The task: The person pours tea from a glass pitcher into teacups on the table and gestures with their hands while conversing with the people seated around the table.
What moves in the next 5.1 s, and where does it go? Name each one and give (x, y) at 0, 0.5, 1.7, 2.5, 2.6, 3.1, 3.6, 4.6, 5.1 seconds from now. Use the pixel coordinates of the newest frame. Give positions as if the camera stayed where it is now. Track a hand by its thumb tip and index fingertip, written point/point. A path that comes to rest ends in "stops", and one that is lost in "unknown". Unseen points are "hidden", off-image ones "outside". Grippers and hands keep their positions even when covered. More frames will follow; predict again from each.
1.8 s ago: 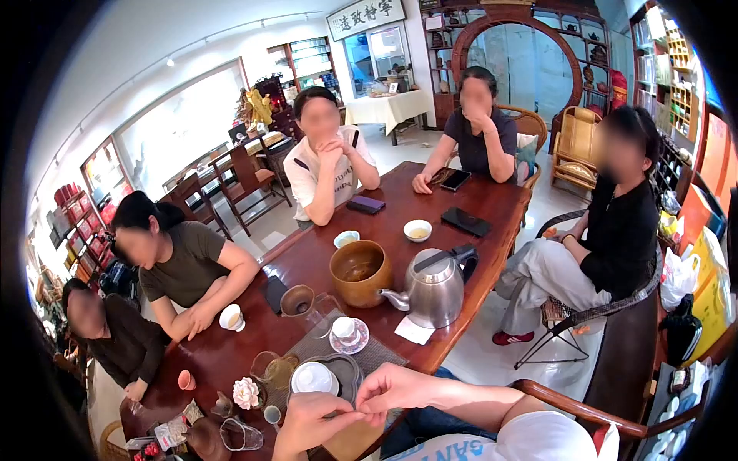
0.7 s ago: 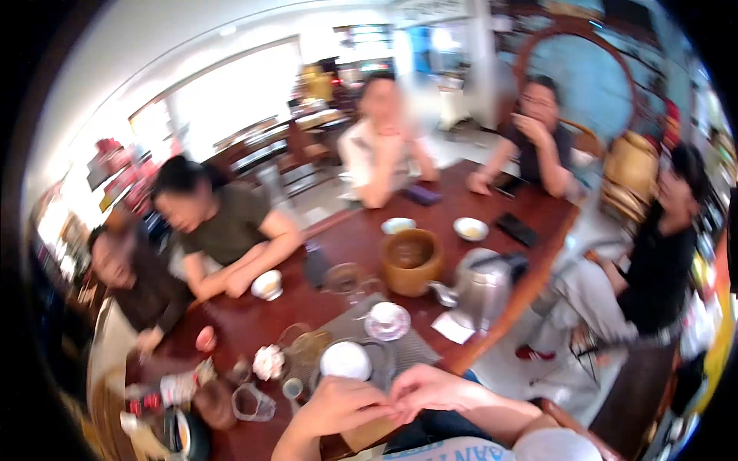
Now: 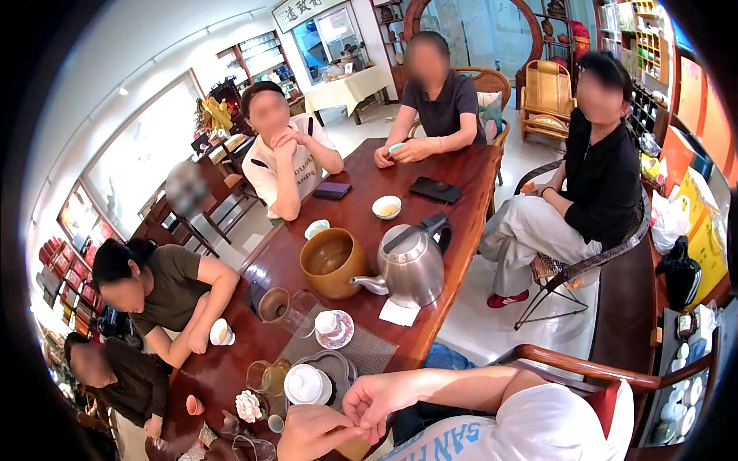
left hand: (361, 432)/(349, 426) (355, 441)/(343, 434) (339, 457)/(331, 437) (345, 457)/(336, 438) (347, 455)/(337, 436) (344, 453)/(336, 431) (348, 423)/(343, 415) (351, 431)/(340, 426) (348, 456)/(324, 444)
right hand: (361, 430)/(355, 429) (354, 438)/(351, 436) (406, 324)/(395, 308) (435, 203)/(432, 215) (430, 204)/(428, 219) (418, 201)/(413, 206) (394, 346)/(392, 351) (360, 432)/(369, 437) (361, 456)/(364, 455)

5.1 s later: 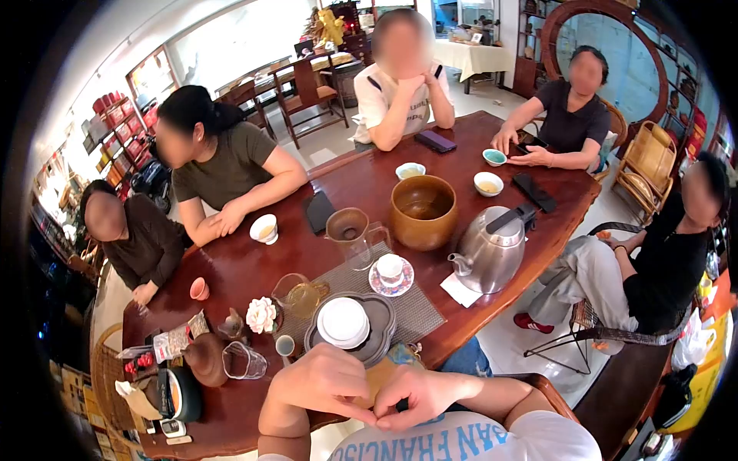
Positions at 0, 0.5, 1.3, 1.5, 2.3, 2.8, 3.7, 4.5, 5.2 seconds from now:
glass tea pitcher with amber handle: (299, 295) (299, 295) (297, 293) (298, 294) (302, 282) (421, 329) (528, 157) (504, 158) (504, 154)
left hand: (372, 422)/(353, 400) (370, 425)/(357, 408) (301, 311)/(276, 274) (305, 311)/(280, 275) (312, 306)/(282, 255) (443, 352)/(408, 288) (462, 346)/(447, 346) stops
right hand: (382, 425)/(382, 424) (382, 423)/(374, 421) (378, 389)/(375, 391) (381, 383)/(377, 385) (360, 289)/(358, 273) (461, 315)/(456, 320) (550, 145)/(553, 155) (509, 141)/(511, 147) (504, 140)/(509, 143)

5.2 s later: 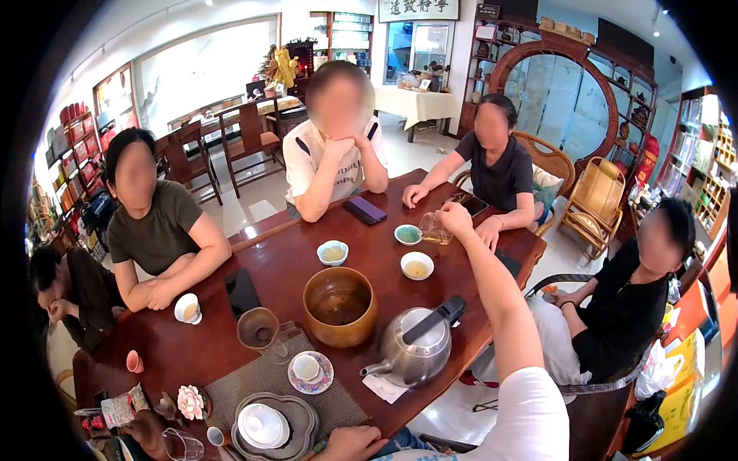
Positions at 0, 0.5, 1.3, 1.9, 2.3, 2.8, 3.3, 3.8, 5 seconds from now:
glass tea pitcher with amber handle: (436, 227) (439, 229) (343, 444) outside outside outside outside outside outside
left hand: (388, 445)/(375, 441) (389, 444)/(375, 442) outside/(299, 449) outside/(321, 448) outside/(312, 454) outside outside outside/(319, 457) outside
right hand: (437, 213)/(442, 215) (458, 214)/(460, 227) (396, 421)/(397, 426) (377, 452)/(379, 458) (366, 459)/outside outside outside outside outside

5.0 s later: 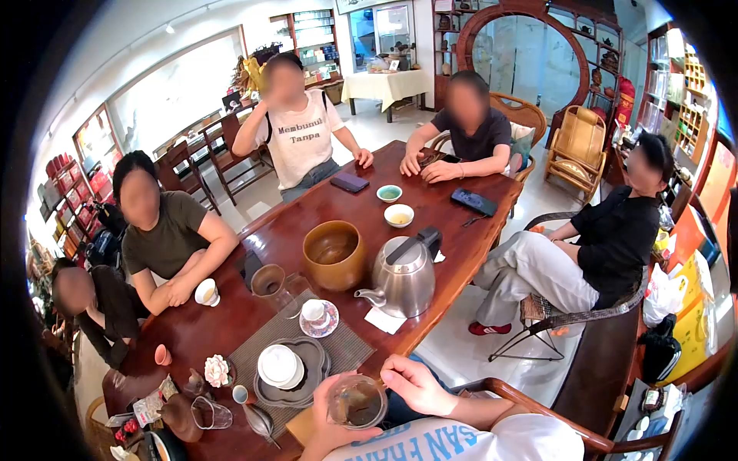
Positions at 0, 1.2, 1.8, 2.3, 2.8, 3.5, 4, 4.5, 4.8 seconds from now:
glass tea pitcher with amber handle: (356, 403) (362, 394) (364, 393) (385, 379) (403, 338) (433, 268) (412, 184) (359, 188) (352, 197)
left hand: (385, 434)/(337, 376) (386, 426)/(353, 368) (386, 427)/(344, 367) (391, 410)/(360, 358) (443, 400)/(420, 344) outside/(355, 400) outside/(430, 421) (410, 358)/(395, 362) (408, 360)/(393, 363)
right hand: (382, 376)/(383, 381) (387, 366)/(390, 377) (390, 370)/(390, 377) (412, 363)/(413, 375) (472, 351)/(467, 365) (476, 240)/(484, 261) (442, 158)/(450, 172) (369, 167)/(375, 174) (352, 180)/(357, 185)

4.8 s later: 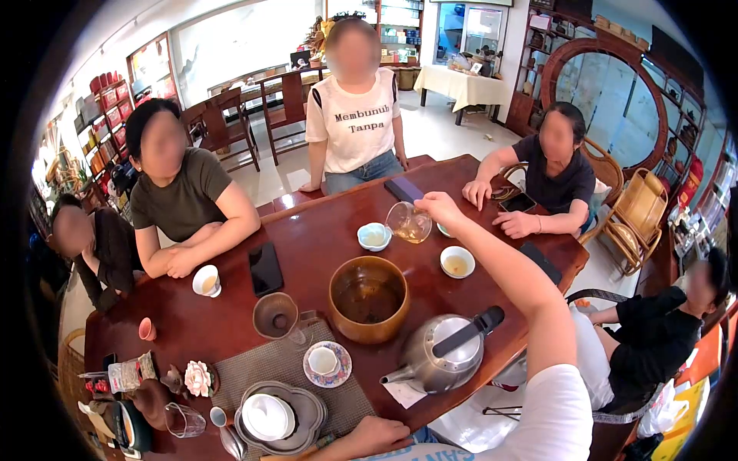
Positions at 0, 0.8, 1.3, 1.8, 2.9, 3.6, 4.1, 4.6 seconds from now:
glass tea pitcher with amber handle: (408, 222) (407, 220) (411, 219) (452, 330) (201, 365) (232, 363) stops
left hand: (413, 442)/(396, 439) (409, 443)/(396, 438) (413, 446)/(397, 441) outside/(385, 441) (201, 387)/(182, 341) (238, 384)/(219, 340) (275, 347)/(282, 283) (280, 345)/(290, 290)
right hand: (414, 202)/(418, 210) (405, 205)/(411, 205) (428, 199)/(436, 209) (519, 309)/(527, 334) (359, 442)/(357, 433) (366, 434)/(366, 432) stops

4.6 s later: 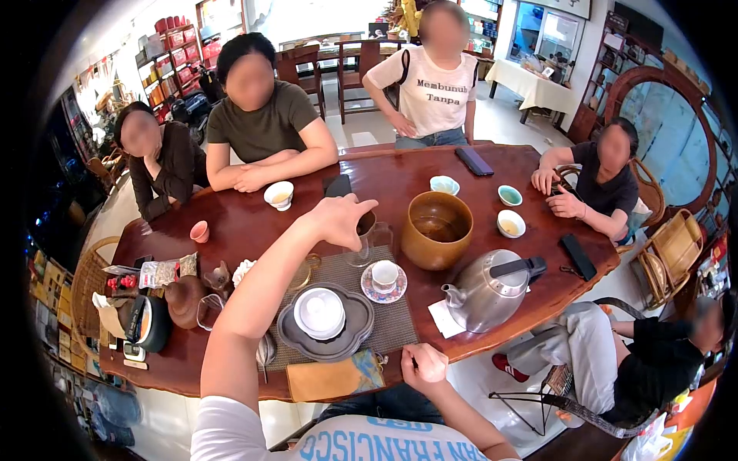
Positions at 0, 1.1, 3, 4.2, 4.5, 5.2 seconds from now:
left hand: (353, 246)/(375, 202) (316, 293)/(307, 288) (387, 403)/(373, 398) (394, 325)/(401, 308) (386, 320)/(383, 311) (387, 330)/(386, 320)
right hand: (407, 352)/(408, 349) (398, 317)/(399, 305) outside (435, 358)/(386, 311) (382, 356)/(384, 313) (403, 333)/(396, 320)

